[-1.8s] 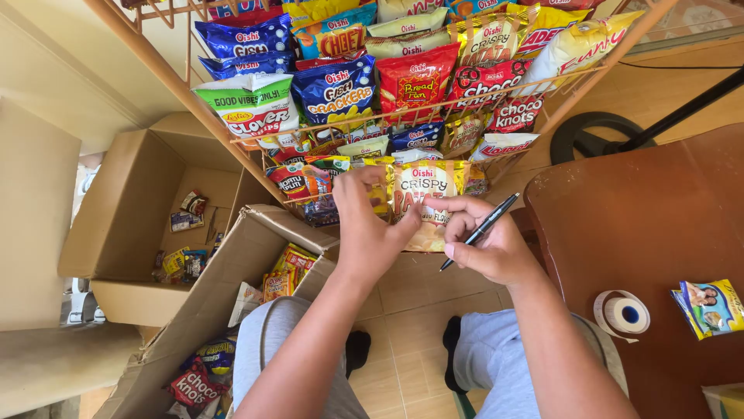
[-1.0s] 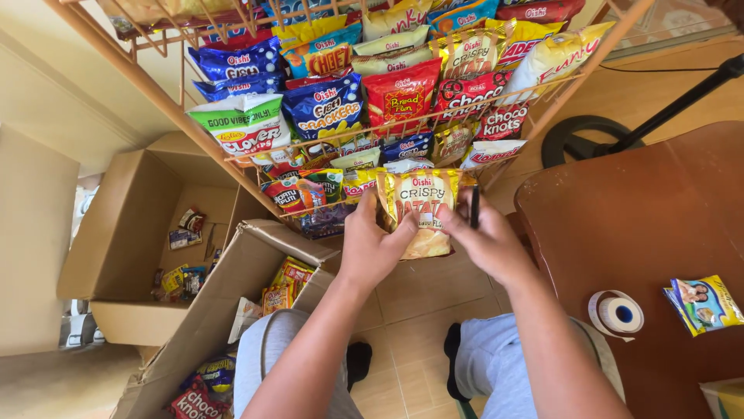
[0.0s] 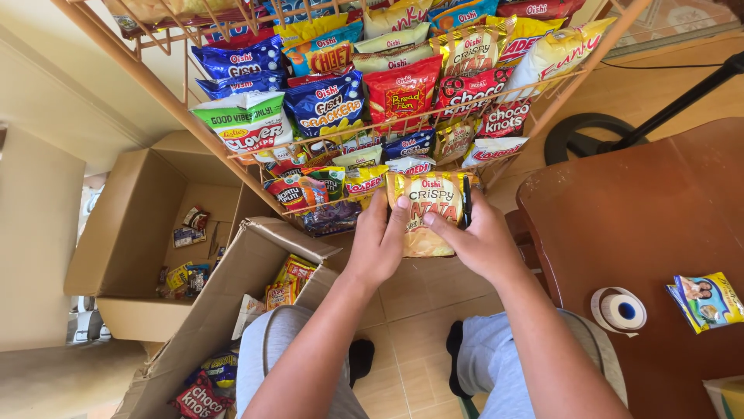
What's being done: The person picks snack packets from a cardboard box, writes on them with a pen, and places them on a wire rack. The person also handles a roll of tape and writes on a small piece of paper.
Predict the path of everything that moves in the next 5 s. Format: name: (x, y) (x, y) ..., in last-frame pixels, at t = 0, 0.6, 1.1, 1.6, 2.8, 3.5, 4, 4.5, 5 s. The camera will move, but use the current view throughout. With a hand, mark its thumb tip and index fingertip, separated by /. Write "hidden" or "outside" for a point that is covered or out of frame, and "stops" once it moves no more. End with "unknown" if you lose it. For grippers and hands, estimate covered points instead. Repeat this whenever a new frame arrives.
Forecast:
yellow Oishi Crispy Patata packet: (428, 213) (428, 211) (428, 213) (428, 213) (435, 216) (424, 231) (420, 229) (421, 237) (415, 231)
black pen: (466, 204) (465, 203) (464, 204) (463, 204) (484, 200) (486, 209) (510, 253) (494, 269) (491, 268)
left hand: (405, 198)/(402, 205) (403, 197)/(404, 197) (402, 198)/(403, 196) (403, 199)/(401, 197) (411, 206)/(407, 189) (416, 211)/(426, 211) (418, 208)/(417, 221) (415, 218)/(416, 239) (413, 220)/(414, 224)
right hand: (427, 217)/(440, 190) (427, 220)/(442, 191) (437, 219)/(442, 193) (434, 217)/(442, 195) (457, 191)/(452, 185) (444, 196)/(459, 177) (458, 232)/(461, 241) (440, 240)/(463, 249) (440, 243)/(461, 248)

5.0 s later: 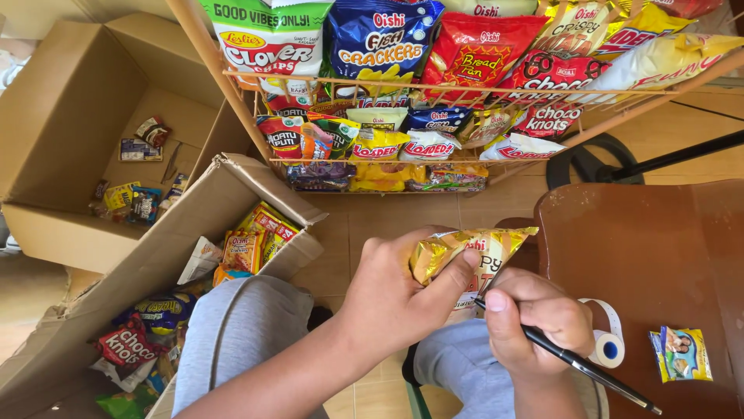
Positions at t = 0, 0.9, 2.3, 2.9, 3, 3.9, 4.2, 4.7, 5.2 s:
yellow Oishi Crispy Patata packet: (467, 270) (468, 263) (465, 272) (501, 248) (502, 249) (498, 257) (496, 253) (487, 248) (487, 243)
black pen: (566, 355) (556, 353) (539, 250) (605, 247) (609, 251) (598, 250) (590, 249) (569, 242) (544, 241)
left hand: (472, 256)/(464, 256) (468, 257)/(460, 252) (481, 254)/(455, 238) (487, 316)/(464, 237) (486, 315)/(465, 239) (488, 322)/(471, 239) (485, 314)/(467, 238) (479, 304)/(461, 232) (481, 299)/(454, 230)
right hand: (495, 293)/(523, 308) (478, 283)/(509, 306) (496, 239)/(485, 238) (566, 221)/(551, 218) (569, 225)/(555, 219) (560, 225)/(545, 229) (559, 228)/(541, 226) (542, 226)/(523, 228) (502, 235)/(518, 212)

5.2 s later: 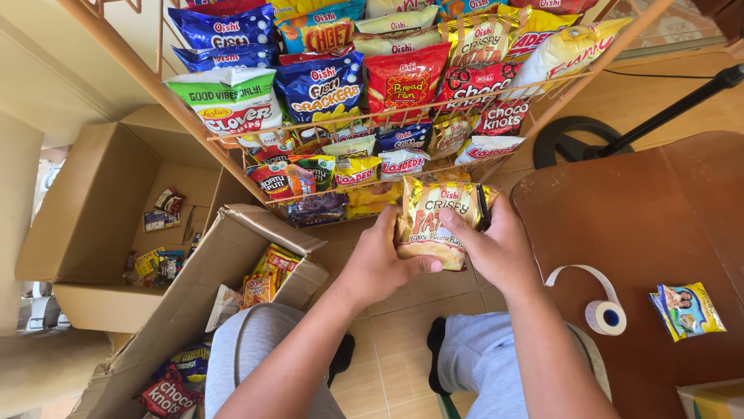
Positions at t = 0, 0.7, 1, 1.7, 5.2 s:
yellow Oishi Crispy Patata packet: (439, 221) (417, 209) (412, 207) (410, 207) hidden
black pen: (484, 209) (463, 212) (453, 213) (441, 221) hidden
left hand: (442, 267)/(413, 218) (418, 252)/(384, 199) (409, 252)/(375, 202) (405, 248)/(370, 196) (100, 14)/(67, 5)
right hand: (447, 212)/(461, 191) (427, 223)/(435, 211) (422, 222)/(426, 206) (413, 230)/(424, 196) unknown

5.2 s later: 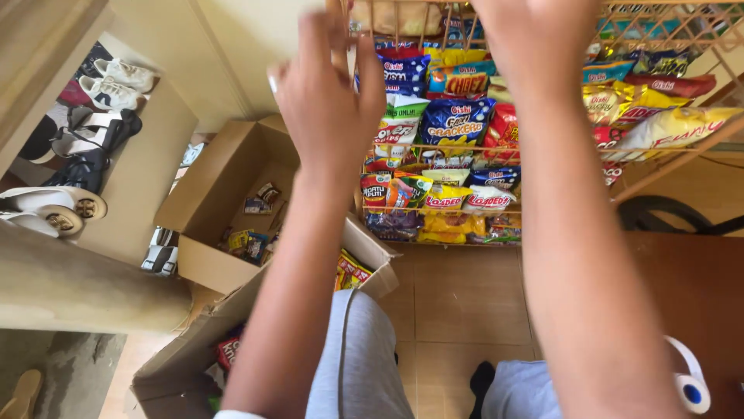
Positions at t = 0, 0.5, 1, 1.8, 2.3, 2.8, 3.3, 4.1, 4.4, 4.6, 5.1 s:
black pen: hidden (526, 273) (540, 255) (462, 257) (466, 274) (545, 278) (508, 272) (503, 260) (502, 258) (498, 257) (489, 237)
long cardboard box of snacks: (256, 320) (256, 320) (256, 320) (314, 303) (362, 297) (428, 289) (471, 286) (465, 282) stops
red Choco Knots packet: (228, 350) (228, 350) (228, 350) (228, 350) (228, 350) (228, 350) (228, 350) (406, 267) (407, 266) (409, 269) (448, 252)
left hand: (371, 42)/(354, 32) (495, 269)/(493, 246) (493, 276)/(480, 248) (450, 315)/(448, 308) (500, 337)/(498, 330) (380, 254)/(356, 237) (361, 269)/(352, 251) (410, 280)/(402, 261) (416, 290)/(405, 255) (412, 289)/(405, 263) (447, 260)/(429, 249)

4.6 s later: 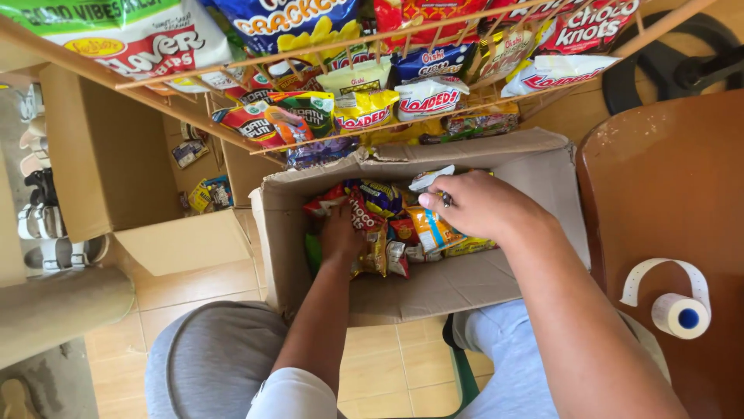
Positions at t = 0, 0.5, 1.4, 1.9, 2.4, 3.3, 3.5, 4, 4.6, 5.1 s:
black pen: (445, 199) (431, 169) (504, 170) (535, 163) outside (714, 287) outside (555, 295) (512, 226) (633, 170)
roll of white label tape: (681, 315) (681, 315) (681, 315) (681, 315) (681, 315) (671, 309) outside (512, 330) (455, 268) (555, 207)
red Choco Knots packet: (357, 209) (393, 208) (430, 299) (471, 234) (681, 230) (653, 212) stops
left hand: (364, 235)/(349, 205) (387, 206)/(363, 194) (432, 247)/(428, 205) (448, 221)/(430, 182) (622, 220)/(607, 198) (543, 314)/(526, 289) (508, 343)/(499, 309) (416, 263)/(415, 241) (412, 278)/(418, 272) (445, 318)/(455, 305)
right hand: (426, 202)/(432, 195) (434, 180)/(438, 175) (437, 214)/(440, 178) (474, 199)/(483, 168) (722, 216)/(719, 201) (671, 319)/(684, 313) (741, 336)/outside (523, 338)/(544, 303) (475, 278)/(480, 228) (604, 187)/(580, 164)

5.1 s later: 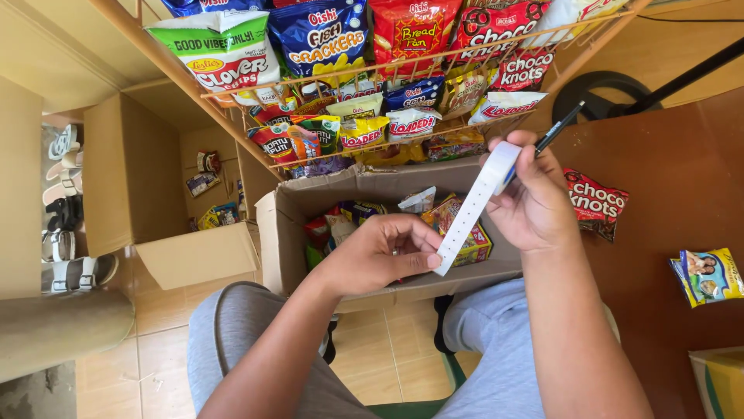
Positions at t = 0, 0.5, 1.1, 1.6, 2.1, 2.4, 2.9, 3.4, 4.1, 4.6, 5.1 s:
black pen: (546, 140) (553, 140) (554, 136) (512, 142) (464, 161) (432, 206) (433, 202) (451, 180) (469, 157) (450, 163) (456, 159)
roll of white label tape: (501, 166) (516, 154) (508, 162) (460, 189) (412, 198) (385, 185) (395, 190) (412, 189) (447, 181) (434, 182) (429, 181)
left hand: (435, 261)/(442, 252) (446, 259)/(445, 253) (433, 271)/(432, 255) (414, 224)/(415, 201) (410, 213)/(410, 209) (386, 184)/(394, 189) (400, 192)/(404, 200) (409, 201)/(413, 200) (432, 207)/(429, 193) (425, 202)/(424, 186) (424, 210)/(416, 191)
right hand: (531, 153)/(515, 140) (545, 140)/(531, 131) (540, 145)/(529, 135) (492, 170)/(480, 159) (443, 177)/(436, 168) (407, 213)/(415, 196) (408, 213)/(421, 186) (421, 209)/(432, 178) (453, 180)/(454, 162) (442, 189)/(434, 157) (444, 188)/(434, 157)

